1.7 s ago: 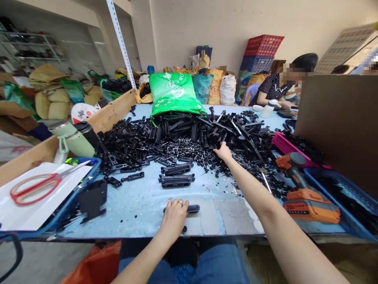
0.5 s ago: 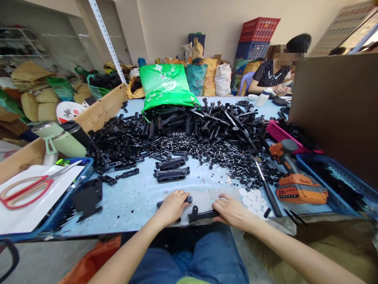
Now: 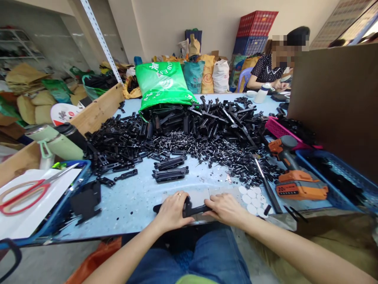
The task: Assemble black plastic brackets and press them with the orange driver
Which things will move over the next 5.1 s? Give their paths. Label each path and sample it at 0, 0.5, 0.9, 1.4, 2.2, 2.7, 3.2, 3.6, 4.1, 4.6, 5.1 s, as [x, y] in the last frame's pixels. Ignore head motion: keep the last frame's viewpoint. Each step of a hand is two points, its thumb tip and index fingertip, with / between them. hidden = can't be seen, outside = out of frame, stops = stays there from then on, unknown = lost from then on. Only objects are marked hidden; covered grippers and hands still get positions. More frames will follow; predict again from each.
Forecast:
black plastic bracket body: [171, 207] [177, 205] [186, 200] [186, 200] [186, 199] [185, 200] [183, 200] [190, 201] [189, 203] [200, 249] [173, 191]
black plastic forked arm: [202, 209] [206, 205] [213, 203] [213, 203] [213, 203] [210, 204] [209, 203] [213, 201] [206, 203] [211, 249] hidden
left hand: [193, 219]/[189, 199] [199, 212]/[196, 197] [202, 162]/[203, 162] [166, 200]/[167, 195] [168, 203]/[171, 196] [168, 208]/[175, 199] [176, 207]/[180, 197] [200, 208]/[196, 195] [201, 210]/[196, 195] [175, 236]/[195, 238] [181, 197]/[182, 184]
right hand: [205, 213]/[210, 207] [210, 209]/[213, 202] [210, 168]/[208, 167] [207, 185]/[203, 185] [208, 172]/[206, 170] [201, 192]/[204, 195] [197, 196]/[199, 195] [207, 208]/[201, 193] [208, 209]/[201, 196] [210, 221]/[195, 227] [216, 197]/[207, 192]

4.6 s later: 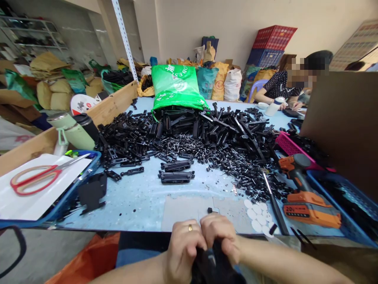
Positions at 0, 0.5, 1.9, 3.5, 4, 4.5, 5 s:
black plastic bracket body: [208, 262] [177, 194] [173, 183] stops
black plastic bracket body: hidden hidden [185, 210] [200, 202] [195, 208] [192, 208] [188, 202]
short black plastic link: [132, 171] [132, 171] [161, 182] [184, 194] [184, 196] [176, 206] [181, 223]
left hand: [189, 246]/[205, 250] [186, 202]/[188, 188] [162, 184]/[165, 177] [184, 198]/[187, 186] [182, 196]/[186, 182] [182, 205]/[185, 191] [181, 204]/[188, 199]
right hand: [220, 234]/[201, 237] [220, 207]/[212, 200] [185, 215]/[177, 202] [196, 198]/[192, 182] [194, 203]/[192, 183] [204, 170]/[201, 163] unknown

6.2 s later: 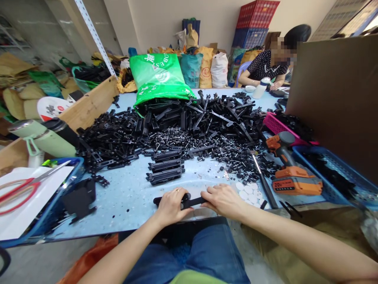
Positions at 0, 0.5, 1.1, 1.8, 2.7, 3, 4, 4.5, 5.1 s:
black plastic bracket body: [171, 200] [187, 195] [186, 195] [182, 196] [180, 199] [180, 200] [195, 259] [163, 183] [160, 187]
black plastic forked arm: [200, 200] [207, 200] [207, 200] [208, 199] [212, 199] [212, 199] [209, 253] hidden hidden
left hand: [192, 209]/[188, 196] [205, 163]/[204, 160] [179, 173]/[183, 173] [166, 196]/[170, 195] [174, 208]/[173, 215] [175, 207]/[173, 213] [165, 274]/[190, 228] [173, 189]/[172, 177] [144, 154]/[147, 151]
right hand: [203, 205]/[207, 199] [222, 170]/[220, 168] [201, 191]/[196, 192] [198, 196]/[192, 193] [169, 209]/[162, 195] [166, 205]/[162, 196] [192, 219]/[178, 203] [181, 131]/[179, 128] [178, 128]/[173, 121]

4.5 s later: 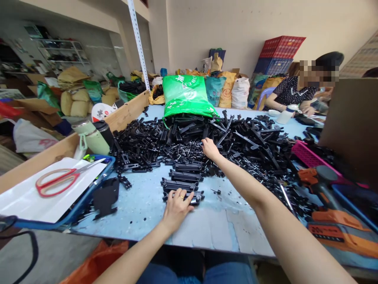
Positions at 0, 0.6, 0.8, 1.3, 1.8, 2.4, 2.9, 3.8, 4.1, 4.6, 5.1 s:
black plastic bracket body: hidden hidden [205, 157] [220, 220] [218, 223] [208, 220] [198, 227] [183, 227] [197, 224] [204, 225] [201, 223]
short black plastic link: hidden [167, 163] [161, 160] [201, 210] [204, 209] [200, 210] hidden hidden hidden [192, 238] [192, 238]
black plastic forked arm: [224, 171] [224, 171] [224, 171] [224, 171] [224, 171] [224, 171] [221, 174] [216, 233] [225, 233] [235, 234] [235, 234]
left hand: [192, 207]/[193, 193] [166, 163]/[169, 160] [166, 164]/[166, 159] [205, 213]/[208, 196] [205, 214]/[207, 199] [198, 210]/[202, 198] [198, 227]/[206, 220] [206, 241]/[203, 224] [224, 233]/[221, 214] [201, 197]/[201, 196] [185, 214]/[184, 208]
right hand: [203, 146]/[202, 143] [202, 143]/[198, 136] [208, 161]/[205, 150] [218, 207]/[211, 192] [216, 220]/[212, 198] [205, 221]/[205, 199] [224, 172]/[222, 171] [216, 237]/[219, 231] [228, 239]/[231, 233] [239, 184]/[236, 184] [227, 202]/[226, 200]

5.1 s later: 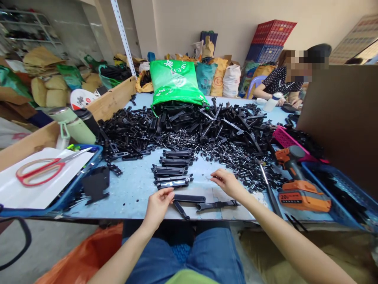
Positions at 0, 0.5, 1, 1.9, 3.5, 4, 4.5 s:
orange cordless driver: [299, 181] [299, 181] [299, 181] [299, 181] [299, 181] [234, 156] [189, 139]
black plastic bracket body: [189, 198] [187, 197] [191, 198] [189, 206] hidden hidden hidden
left hand: [175, 192]/[173, 187] [182, 197]/[180, 188] [197, 209]/[197, 196] [188, 196]/[183, 205] [192, 159]/[183, 151] [194, 170]/[184, 157] [197, 172]/[187, 158]
right hand: [212, 179]/[212, 179] [204, 199]/[204, 198] [211, 212]/[216, 201] [195, 217]/[194, 201] unknown

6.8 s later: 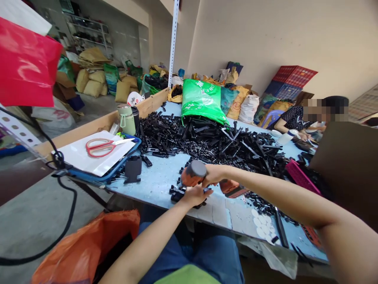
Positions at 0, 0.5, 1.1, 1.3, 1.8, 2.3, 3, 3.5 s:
orange cordless driver: [211, 177] [239, 160] [233, 168] [233, 168] [232, 174] [236, 185] [252, 206] hidden
left hand: [211, 189]/[204, 181] [203, 171]/[203, 163] [203, 171]/[202, 163] [204, 173]/[203, 165] [208, 195]/[201, 178] [203, 207]/[202, 188] stops
right hand: [204, 186]/[203, 181] [227, 165]/[229, 163] [226, 173]/[226, 173] [225, 175]/[223, 173] [223, 183]/[221, 181] [226, 194]/[225, 192] [242, 209]/[238, 202] unknown

